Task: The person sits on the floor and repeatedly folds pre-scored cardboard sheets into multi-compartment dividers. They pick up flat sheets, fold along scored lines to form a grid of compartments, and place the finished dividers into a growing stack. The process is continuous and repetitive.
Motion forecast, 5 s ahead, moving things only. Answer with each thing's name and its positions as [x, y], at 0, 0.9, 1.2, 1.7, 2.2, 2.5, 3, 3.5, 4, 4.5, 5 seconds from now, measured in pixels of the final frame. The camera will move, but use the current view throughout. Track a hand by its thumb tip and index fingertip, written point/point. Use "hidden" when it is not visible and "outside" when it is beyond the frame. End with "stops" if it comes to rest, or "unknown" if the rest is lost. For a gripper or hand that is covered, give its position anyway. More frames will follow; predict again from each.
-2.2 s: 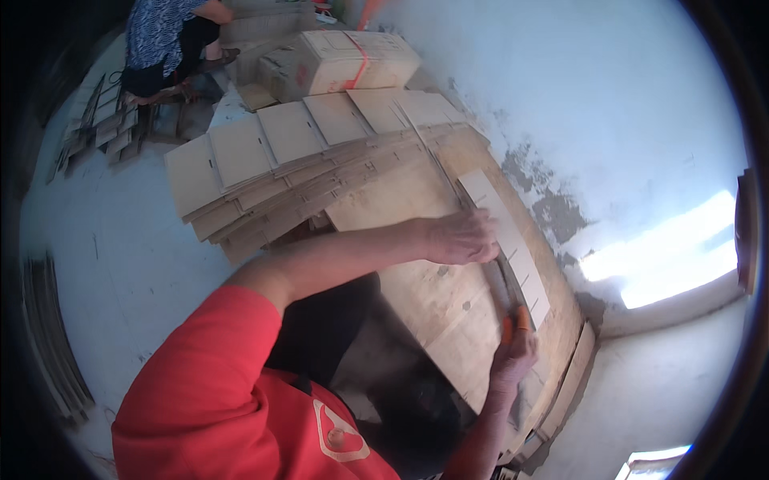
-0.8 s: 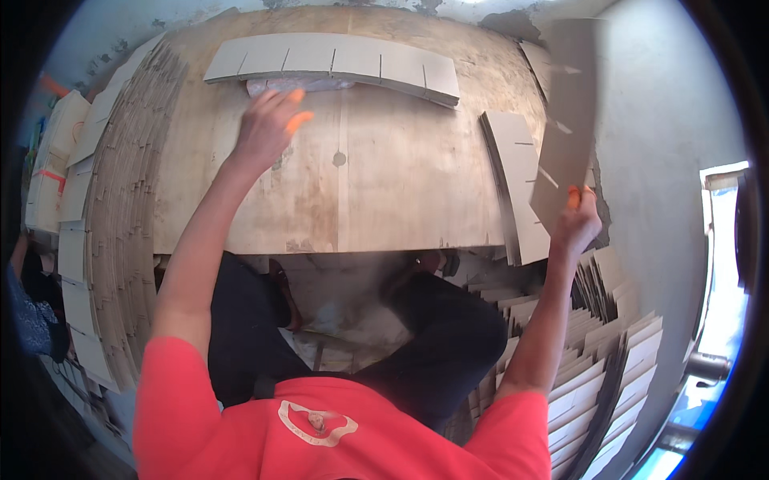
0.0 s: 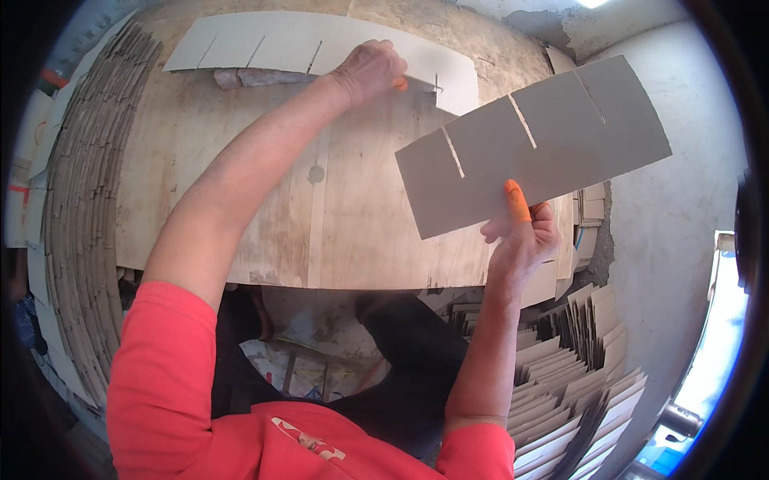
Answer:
short slotted cardboard strip: [535, 146] [548, 131] [548, 119] [536, 115] [535, 113] [534, 111] [554, 123] [553, 140] [553, 139] [551, 129] [534, 104]
long slotted cardboard strip: [322, 44] [291, 110] [290, 171] [314, 190] [311, 193] [309, 195] [307, 214] [305, 238] [305, 243] [308, 248] [282, 265]
long slotted cardboard strip: hidden [322, 40] [322, 40] [322, 41] [318, 39] [314, 61] [307, 149] [333, 176] [333, 175] [332, 180] [304, 190]
long slotted cardboard strip: hidden hidden hidden hidden hidden hidden [315, 43] [314, 41] [312, 32] [316, 24] [276, 14]
left hand: [394, 81]/[387, 74] [383, 130]/[411, 111] [399, 223]/[416, 197] [388, 81]/[385, 74] [398, 69]/[410, 62] [406, 86]/[433, 71] [426, 197]/[434, 192] [386, 77]/[382, 65] [398, 77]/[391, 68] [389, 47]/[394, 45] [391, 26]/[418, 12]
right hand: [513, 187]/[514, 186] [497, 181]/[498, 178] [484, 179]/[483, 180] [476, 174]/[474, 178] [471, 173]/[471, 188] [468, 171]/[470, 188] [509, 173]/[518, 174] [520, 177]/[524, 184] [519, 179]/[528, 180] [507, 184]/[515, 180] [483, 171]/[493, 189]

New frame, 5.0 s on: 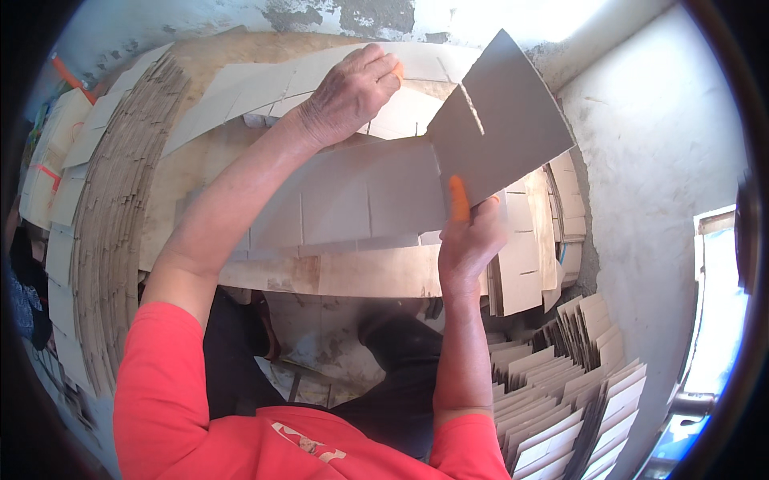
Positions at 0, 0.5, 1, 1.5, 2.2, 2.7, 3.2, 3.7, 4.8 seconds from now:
short slotted cardboard strip: [490, 132] [470, 125] [430, 163] [417, 256] stops
long slotted cardboard strip: [306, 251] [291, 263] [300, 297] [301, 272] [301, 272] [288, 266] [314, 274] [313, 279] [284, 285]
long slotted cardboard strip: [324, 198] [313, 208] [313, 243] [302, 224] [326, 242] [238, 364] stops
long slotted cardboard strip: [306, 74] [276, 78] [240, 179] [310, 184] [298, 176] [298, 176] [298, 176] [298, 176] [307, 175]
short slotted cardboard strip: [519, 246] [519, 246] [519, 246] [519, 246] [513, 232] [535, 228] [544, 227] [573, 224] [377, 241]
left hand: [383, 84]/[400, 73] [374, 94]/[389, 83] [368, 165]/[369, 159] [304, 185]/[296, 171] [314, 236]/[308, 209] [304, 262]/[295, 243] [298, 282]/[294, 256] [302, 281]/[298, 258] [303, 204]/[290, 180]
right hand: [453, 186]/[463, 199] [442, 185]/[454, 201] [443, 203]/[444, 198] [449, 183]/[458, 178] [490, 283]/[501, 286] [526, 272]/[529, 273] [522, 272]/[537, 273] [567, 258]/[603, 227] [431, 289]/[445, 241]

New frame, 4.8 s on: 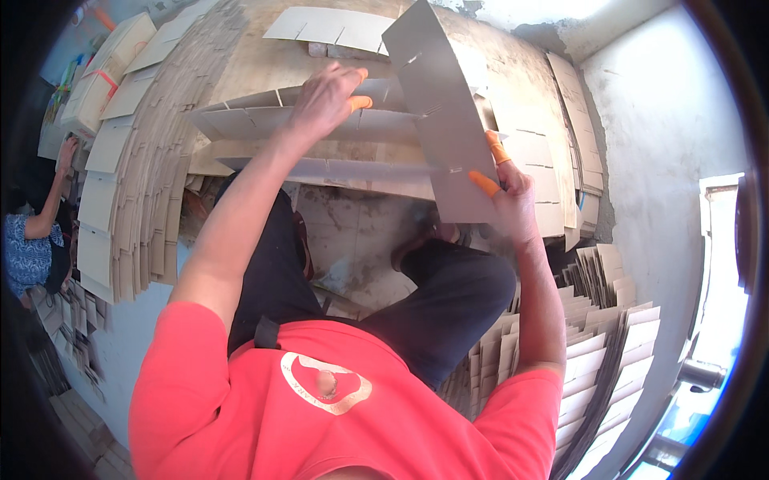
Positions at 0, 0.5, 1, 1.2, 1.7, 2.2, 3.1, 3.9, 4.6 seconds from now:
long slotted cardboard strip: [348, 174] [348, 174] [348, 174] [348, 174] [312, 161] [334, 160] [367, 157] [345, 160] [348, 156]
long slotted cardboard strip: [367, 92] [354, 89] [355, 86] [352, 88] [330, 69] stops
short slotted cardboard strip: [442, 114] [428, 114] [420, 114] [418, 114] [411, 102] [420, 116] [427, 126] stops
short slotted cardboard strip: [537, 180] [537, 180] [537, 180] [537, 180] [537, 180] [537, 180] [538, 158] [401, 85] [382, 88]
left hand: [371, 102]/[361, 83] [351, 79]/[349, 76] [352, 72]/[348, 73] [354, 74]/[352, 70] [382, 163]/[383, 157] [386, 158]/[381, 155] [349, 155]/[342, 129] [340, 153]/[338, 144] [346, 145]/[342, 142]
right hand: [476, 178]/[489, 136] [467, 181]/[471, 133] [453, 165]/[448, 139] [454, 164]/[446, 139] [444, 156]/[436, 136] [438, 135]/[432, 128] [525, 196]/[532, 199] [444, 128]/[451, 122] [424, 124]/[426, 103]

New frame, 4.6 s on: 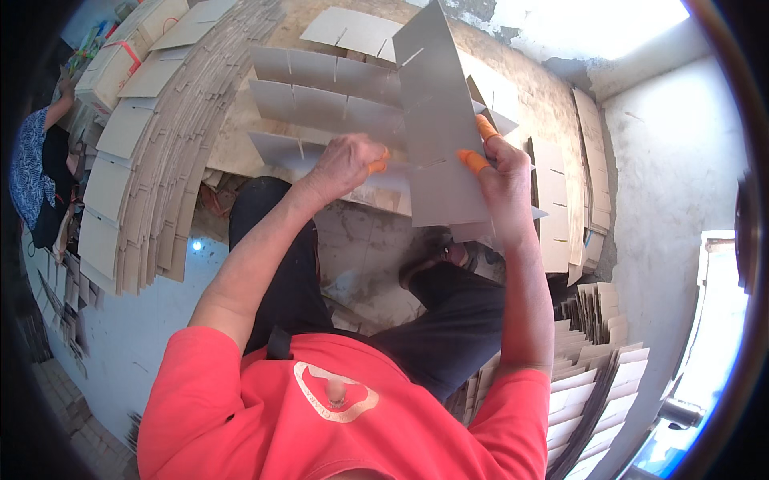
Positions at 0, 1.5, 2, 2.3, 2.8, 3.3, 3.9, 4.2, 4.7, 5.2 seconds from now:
long slotted cardboard strip: [384, 176] [382, 179] [391, 173] [395, 175] [406, 185] [412, 186] [400, 184] [373, 181] [352, 183] [360, 169]
short slotted cardboard strip: [439, 120] [415, 130] [414, 135] [414, 132] [418, 144] stops
short slotted cardboard strip: [550, 204] [550, 204] [550, 204] [550, 204] [550, 204] [552, 196] [599, 168] [423, 111] [374, 115] [368, 116]
left hand: [382, 164]/[378, 160] [362, 71]/[361, 69] [384, 163]/[378, 155] [387, 168]/[384, 160] [386, 179]/[385, 164] [362, 173]/[361, 151] [324, 172]/[323, 142] [326, 167]/[325, 158] [332, 163]/[324, 163] [334, 160]/[332, 154]
right hand: [466, 158]/[470, 137] [437, 182]/[437, 123] [432, 167]/[427, 142] [434, 172]/[427, 128] [473, 187]/[475, 172] [537, 244]/[545, 252] [589, 217]/[602, 199] [476, 173]/[492, 128] [402, 162]/[406, 130] [399, 166]/[393, 129]

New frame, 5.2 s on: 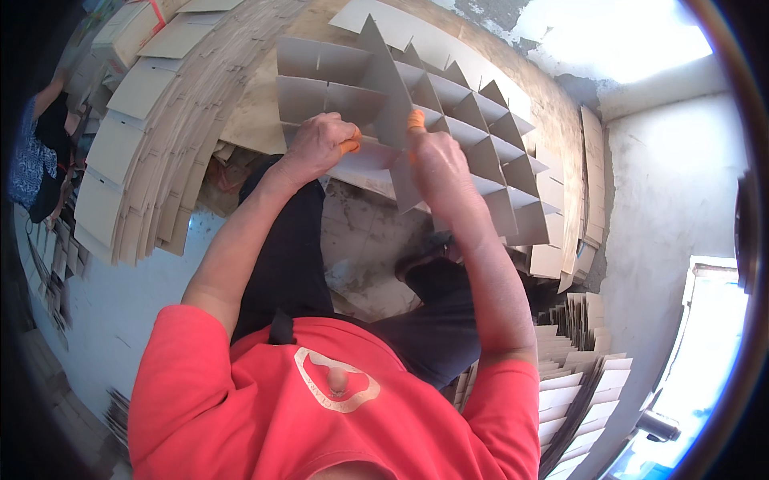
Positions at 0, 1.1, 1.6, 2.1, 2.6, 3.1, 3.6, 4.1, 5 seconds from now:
long slotted cardboard strip: [382, 158] [426, 178] [372, 167] [330, 160] [331, 163] [324, 160] [415, 171] [409, 171] hidden
long slotted cardboard strip: [373, 107] [373, 107] [373, 107] [373, 107] [373, 107] [373, 107] [373, 107] [415, 131] hidden
long slotted cardboard strip: [364, 67] [364, 67] [364, 67] [364, 67] [364, 67] [364, 67] [364, 67] [410, 80] hidden
short slotted cardboard strip: [394, 108] [384, 121] [384, 121] [384, 121] [384, 121] [384, 121] [384, 121] [387, 125] hidden
short slotted cardboard strip: [549, 222] [565, 204] [441, 92] [352, 83] [345, 90] [334, 96] [329, 99] [336, 102] hidden
left hand: [355, 146]/[354, 141] [341, 158]/[344, 128] [313, 143]/[314, 126] [318, 137]/[317, 131] [318, 138]/[317, 136] [324, 137]/[321, 130] [325, 130]/[323, 125] [347, 148]/[369, 84] [201, 22]/outside
right hand: [420, 160]/[417, 124] [549, 249]/[553, 247] [477, 167]/[502, 113] [399, 139]/[403, 113] [398, 134]/[397, 88] [373, 143]/[373, 113] [360, 147]/[356, 109] [442, 97]/[487, 75] [576, 202]/[593, 197]

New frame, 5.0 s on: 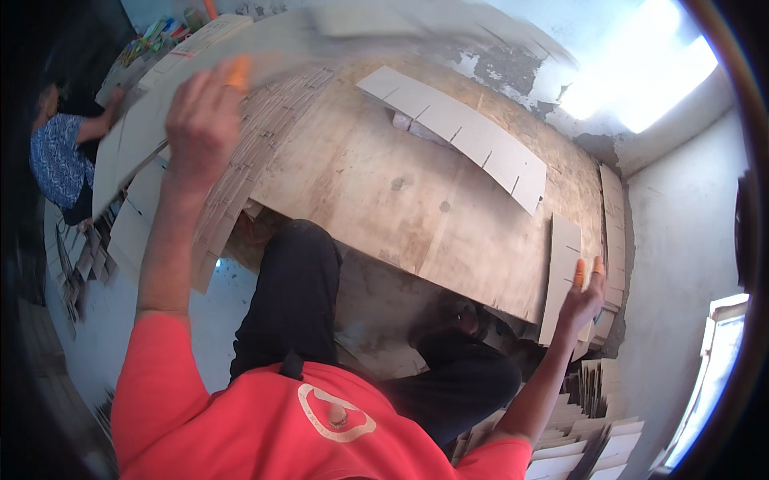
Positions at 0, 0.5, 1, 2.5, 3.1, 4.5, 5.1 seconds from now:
short slotted cardboard strip: [561, 276] [565, 275] [566, 265] [588, 218] [585, 206] [585, 198] [587, 198]
long slotted cardboard strip: [463, 126] [463, 126] [461, 129] [430, 165] [428, 223] [427, 216] [435, 222]
long slotted cardboard strip: hidden hidden hidden [477, 127] [477, 127] [465, 135] [473, 145]
left hand: [228, 99]/[236, 72] [257, 122]/[251, 98] [475, 181]/[488, 153] [485, 196]/[498, 189] [510, 207]/[515, 181] [500, 157]/[517, 148] [510, 179]/[530, 170]
right hand: [585, 267]/[602, 261] [537, 300]/[546, 306] [553, 298]/[558, 304] [545, 251]/[548, 255] [535, 236]/[534, 240] [527, 233]/[526, 236] [552, 235]/[556, 234]

